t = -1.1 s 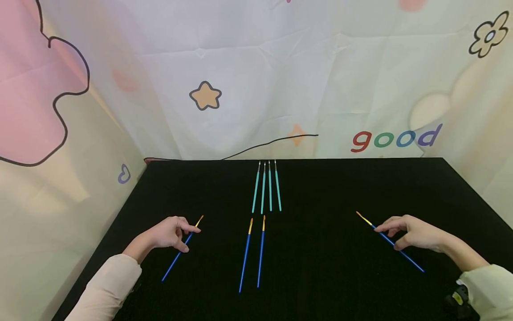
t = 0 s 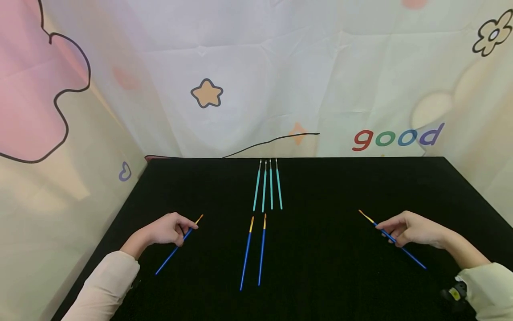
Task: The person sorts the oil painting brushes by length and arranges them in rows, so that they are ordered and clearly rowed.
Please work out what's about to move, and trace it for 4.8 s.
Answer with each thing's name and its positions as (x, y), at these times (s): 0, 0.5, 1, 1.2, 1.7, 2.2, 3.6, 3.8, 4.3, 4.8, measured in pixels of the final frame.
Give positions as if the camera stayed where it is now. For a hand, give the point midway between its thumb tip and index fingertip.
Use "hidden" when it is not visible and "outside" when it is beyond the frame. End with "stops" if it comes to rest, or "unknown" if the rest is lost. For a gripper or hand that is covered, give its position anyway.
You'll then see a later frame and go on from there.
blue paintbrush: (180, 244) (183, 241) (192, 235) (196, 234) (203, 226) (210, 223) (239, 224) (245, 224) (255, 226) (266, 231)
blue paintbrush: (392, 239) (389, 239) (381, 239) (380, 238) (378, 238) (375, 237) (366, 235) (364, 235) (362, 234) (356, 232)
left hand: (197, 231) (200, 226) (207, 220) (210, 219) (216, 211) (222, 207) (247, 208) (252, 208) (262, 208) (273, 215)
right hand: (379, 231) (376, 229) (371, 229) (370, 228) (367, 228) (364, 227) (355, 225) (354, 225) (353, 222) (346, 221)

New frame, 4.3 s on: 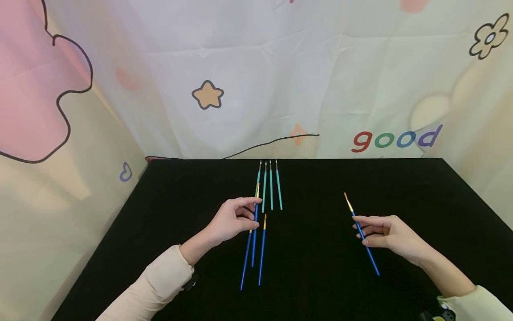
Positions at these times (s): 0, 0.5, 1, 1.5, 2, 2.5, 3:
blue paintbrush: (255, 226) (266, 231) (274, 246) (274, 249) (274, 252) stops
blue paintbrush: (362, 234) (355, 232) (348, 230) (336, 235) (321, 238) (308, 236) (298, 242)
left hand: (262, 209) (273, 215) (280, 227) (279, 231) (280, 235) stops
right hand: (352, 222) (346, 222) (339, 220) (330, 224) (316, 228) (305, 226) (293, 232)

